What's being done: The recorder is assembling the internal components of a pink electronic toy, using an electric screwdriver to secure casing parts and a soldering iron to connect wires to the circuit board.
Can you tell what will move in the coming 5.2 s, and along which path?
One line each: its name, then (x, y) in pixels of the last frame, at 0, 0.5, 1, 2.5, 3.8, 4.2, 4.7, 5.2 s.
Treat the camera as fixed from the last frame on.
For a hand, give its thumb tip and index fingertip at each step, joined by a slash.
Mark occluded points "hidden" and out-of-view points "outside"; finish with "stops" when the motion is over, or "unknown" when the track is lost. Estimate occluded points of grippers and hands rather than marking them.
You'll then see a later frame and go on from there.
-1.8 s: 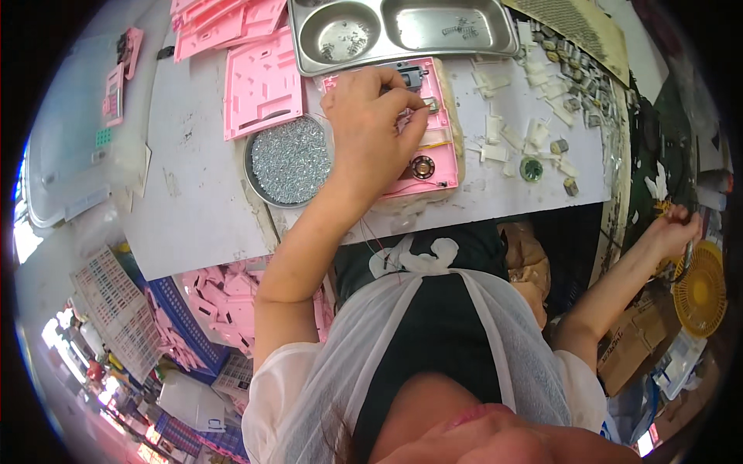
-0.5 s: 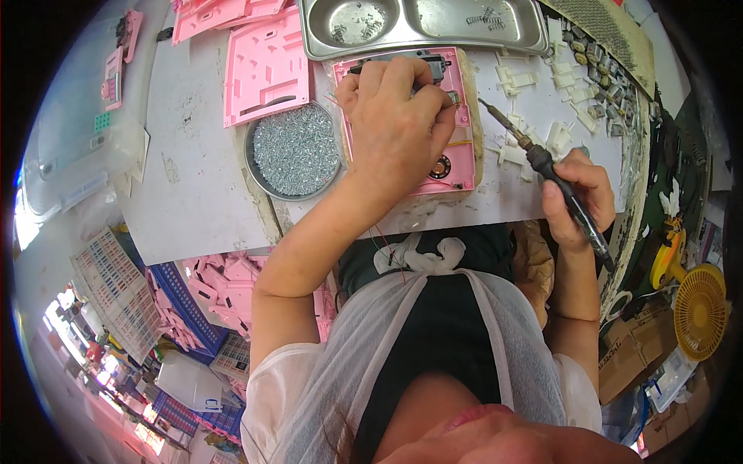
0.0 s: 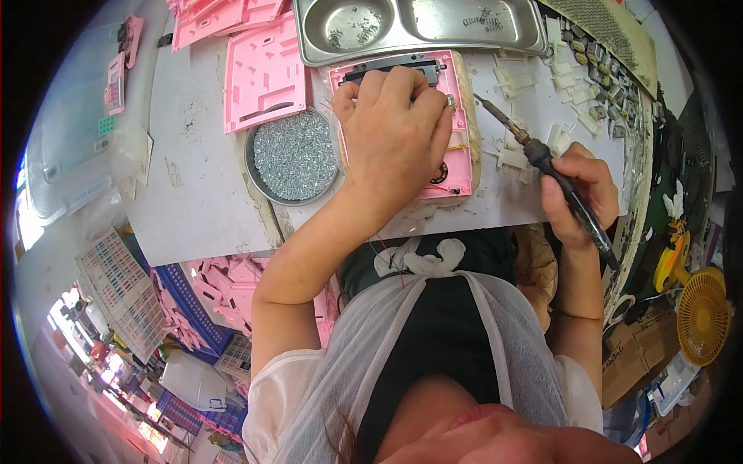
black-handled soldering iron: (546, 165) (528, 161) (540, 163) (506, 137) (510, 68) (472, 76) (514, 145) (497, 139)
thin red wire: hidden hidden hidden (369, 112) (414, 105) (418, 107) (409, 89) (409, 90)
left hand: (443, 113)/(438, 105) (444, 109)/(437, 104) (440, 106)/(437, 98) (353, 125)/(348, 110) (407, 108)/(402, 99) (403, 110)/(396, 102) (398, 101)/(388, 96) (400, 100)/(388, 95)
right hand: (539, 179)/(557, 160) (518, 169)/(536, 152) (531, 175)/(546, 157) (499, 153)/(516, 125) (476, 109)/(495, 49) (441, 108)/(456, 51) (499, 153)/(511, 124) (481, 149)/(487, 121)

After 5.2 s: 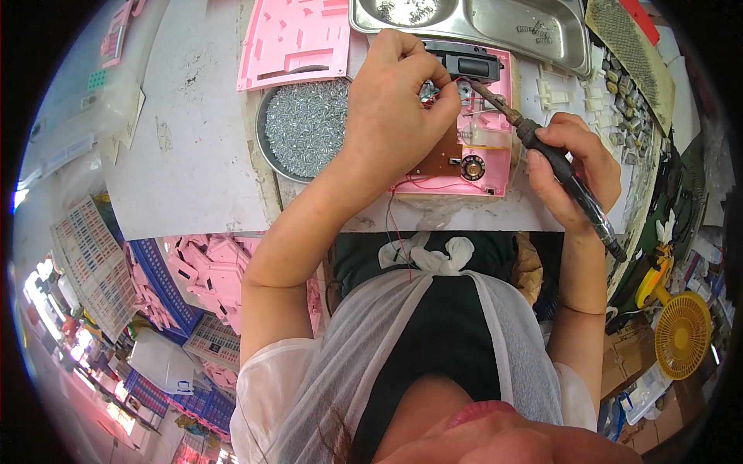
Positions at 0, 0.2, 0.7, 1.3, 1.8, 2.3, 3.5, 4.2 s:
black-handled soldering iron: (546, 150) (541, 151) (552, 143) (550, 137) (570, 153) (568, 152) (614, 191) (551, 144)
thin red wire: (460, 80) (459, 80) (458, 80) (457, 79) (458, 80) (459, 79) (428, 89) (428, 89)
left hand: (448, 89)/(437, 81) (449, 88)/(438, 81) (449, 88)/(439, 83) (447, 88)/(438, 83) (447, 87)/(436, 84) (445, 89)/(438, 84) (484, 149)/(486, 141) (470, 149)/(467, 141)
right hand: (525, 155)/(542, 130) (525, 159)/(535, 138) (533, 149)/(539, 124) (528, 144)/(537, 119) (552, 162)/(567, 136) (551, 161)/(563, 137) (604, 201)/(625, 179) (528, 162)/(548, 133)

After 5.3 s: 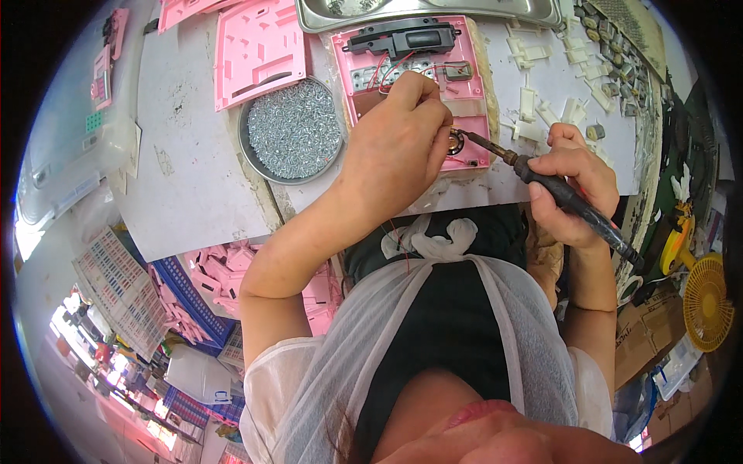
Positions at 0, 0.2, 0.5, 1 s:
black-handled soldering iron: (546, 182) (548, 183) (546, 182) (568, 188)
right hand: (532, 185)/(538, 164) (533, 186)/(539, 164) (530, 183)/(535, 162) (557, 193)/(565, 167)

